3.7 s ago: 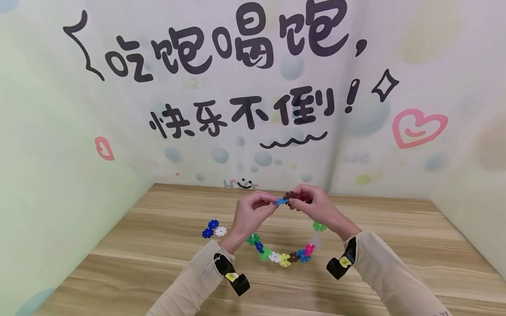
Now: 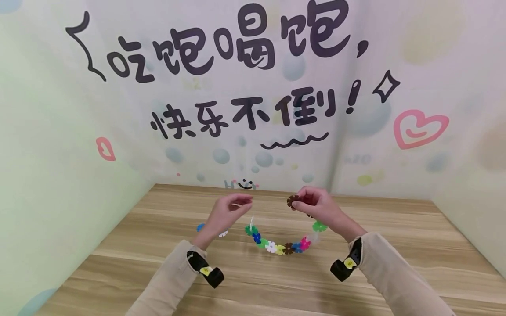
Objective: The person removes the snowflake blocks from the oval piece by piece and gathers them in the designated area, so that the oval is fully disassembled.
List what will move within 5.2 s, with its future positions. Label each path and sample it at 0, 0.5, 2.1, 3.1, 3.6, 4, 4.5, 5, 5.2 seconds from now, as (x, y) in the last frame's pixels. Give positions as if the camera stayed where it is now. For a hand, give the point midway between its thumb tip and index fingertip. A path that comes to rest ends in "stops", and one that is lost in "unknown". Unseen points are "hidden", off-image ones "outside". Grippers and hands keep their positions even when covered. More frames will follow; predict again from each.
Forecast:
multicolored snowflake block chain: (280, 249) (279, 254) (315, 259) (309, 260) (310, 261) (309, 261) (308, 263) (305, 264) (303, 266)
brown snowflake block: (294, 202) (288, 208) hidden (200, 222) (195, 238) stops
pink snowflake block: hidden hidden (323, 198) (313, 203) (312, 203) (310, 204) (307, 204) (301, 208) (299, 209)
brown snowflake block: hidden hidden (335, 197) (324, 201) (324, 202) (323, 202) (320, 204) (314, 205) (311, 207)
left hand: (252, 201) (283, 209) unknown
right hand: (292, 205) (288, 210) (318, 199) (309, 204) (309, 205) (307, 205) (304, 206) (299, 209) (296, 211)

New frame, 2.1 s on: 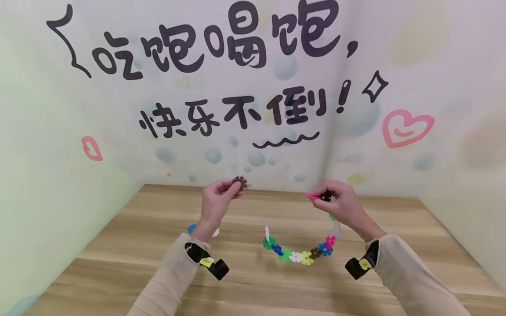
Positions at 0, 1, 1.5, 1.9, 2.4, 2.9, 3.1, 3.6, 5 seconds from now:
multicolored snowflake block chain: (307, 257) (301, 259) (302, 260) (301, 260) (300, 261) (297, 263) (295, 265) (292, 266) (288, 260)
brown snowflake block: hidden (191, 223) (186, 239) stops
pink snowflake block: (314, 197) (304, 202) (303, 203) (302, 203) (299, 204) (293, 207) (290, 208) (286, 212) (280, 206)
brown snowflake block: (326, 196) (315, 200) (315, 201) (314, 201) (311, 202) (305, 204) (302, 206) (297, 208) (291, 203)
right hand: (309, 198) (300, 203) (300, 204) (299, 204) (296, 206) (290, 208) (288, 210) (283, 213) (287, 205)

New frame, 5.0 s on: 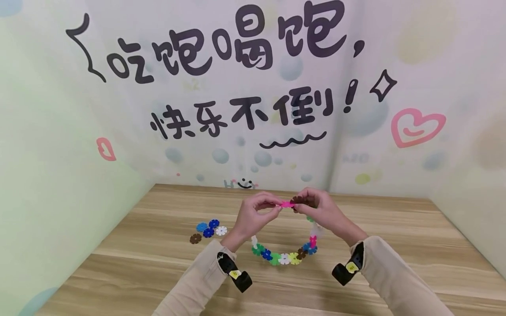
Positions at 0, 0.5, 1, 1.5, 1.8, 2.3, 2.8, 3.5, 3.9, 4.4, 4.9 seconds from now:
multicolored snowflake block chain: (294, 258) (299, 267) (312, 261) (311, 257) (310, 256) (310, 257) (308, 257) (301, 256) (294, 256) (291, 257) (298, 251)
pink snowflake block: (286, 205) (288, 206) (240, 191) (223, 216) (216, 234) (213, 239) stops
brown snowflake block: (297, 202) (298, 204) (328, 203) (323, 201) (321, 201) (319, 202) (318, 202) (306, 205) (294, 208) (290, 210) (282, 200)
green snowflake block: (311, 218) (315, 219) (343, 222) (337, 218) (335, 218) (333, 219) (332, 219) (321, 219) (316, 215) (309, 210) (302, 204)
left hand: (281, 206) (284, 207) (240, 194) (222, 216) (216, 232) (212, 238) (209, 239) (235, 217) (270, 209) (284, 209) (275, 201)
right hand: (293, 204) (296, 206) (326, 204) (322, 203) (320, 203) (318, 204) (316, 204) (305, 207) (293, 210) (286, 212) (288, 204)

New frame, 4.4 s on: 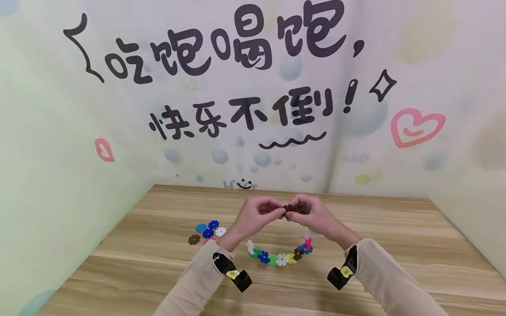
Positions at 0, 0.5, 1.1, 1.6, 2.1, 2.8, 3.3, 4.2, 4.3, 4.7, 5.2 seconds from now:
multicolored snowflake block chain: (291, 258) (298, 252) (315, 250) (314, 256) (337, 254) (328, 255) (326, 257) (322, 257) (320, 257) (318, 259) (310, 262)
brown snowflake block: (289, 211) (281, 201) (281, 201) (278, 204) (232, 193) (190, 224) (189, 229) stops
green snowflake block: hidden (292, 204) (292, 203) (290, 206) (313, 199) (308, 201) (307, 203) (302, 205) (300, 205) (295, 208) (284, 211)
green snowflake block: (309, 211) (302, 205) (303, 200) (302, 204) (327, 199) (320, 200) (319, 202) (312, 204) (311, 204) (306, 206) (296, 209)
left hand: (283, 210) (275, 202) (274, 201) (276, 203) (230, 195) (190, 222) (188, 226) (199, 212) (207, 209) (250, 209) (278, 210)
right hand: (285, 213) (287, 205) (290, 203) (289, 207) (314, 202) (309, 204) (307, 206) (300, 208) (300, 208) (294, 211) (284, 214)

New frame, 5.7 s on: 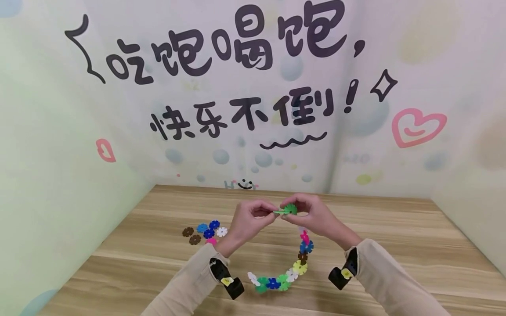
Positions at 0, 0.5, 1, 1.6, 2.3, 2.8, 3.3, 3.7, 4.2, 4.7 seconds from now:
multicolored snowflake block chain: (300, 267) (307, 259) (306, 257) (301, 260) (294, 262) (296, 265) (321, 259) (316, 253) stops
green snowflake block: (281, 212) (279, 208) (279, 210) (280, 209) (275, 207) (277, 213) (245, 208) (223, 204) (201, 224) (183, 240)
green snowflake block: (290, 210) (289, 205) (291, 206) (289, 208) (282, 206) (285, 212) (304, 209) (304, 201) (304, 205) (303, 207)
right hand: (281, 212) (286, 207) (287, 207) (287, 209) (284, 203) (286, 212) (305, 207) (301, 202) (301, 205) (301, 207)

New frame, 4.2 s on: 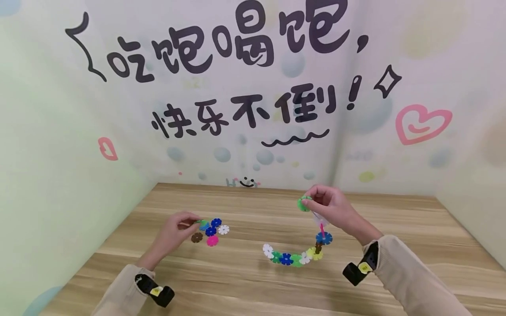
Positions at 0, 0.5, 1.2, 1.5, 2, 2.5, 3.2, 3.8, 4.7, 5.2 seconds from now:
multicolored snowflake block chain: (315, 253) (315, 254) (314, 256) (312, 256) (307, 256) (305, 253) (303, 254) (312, 234) (324, 236) (347, 237)
green snowflake block: (202, 222) (185, 238) (182, 242) stops
green snowflake block: (305, 204) (305, 205) (303, 206) (301, 207) (296, 208) (291, 209) (289, 209) (281, 194) (281, 197) hidden
left hand: (202, 223) (184, 234) (181, 240) (181, 238) (221, 218) (271, 209) (284, 211) (276, 198) (281, 199) unknown
right hand: (302, 203) (302, 205) (301, 206) (298, 207) (293, 208) (289, 209) (287, 208) (290, 200) (292, 202) (317, 198)

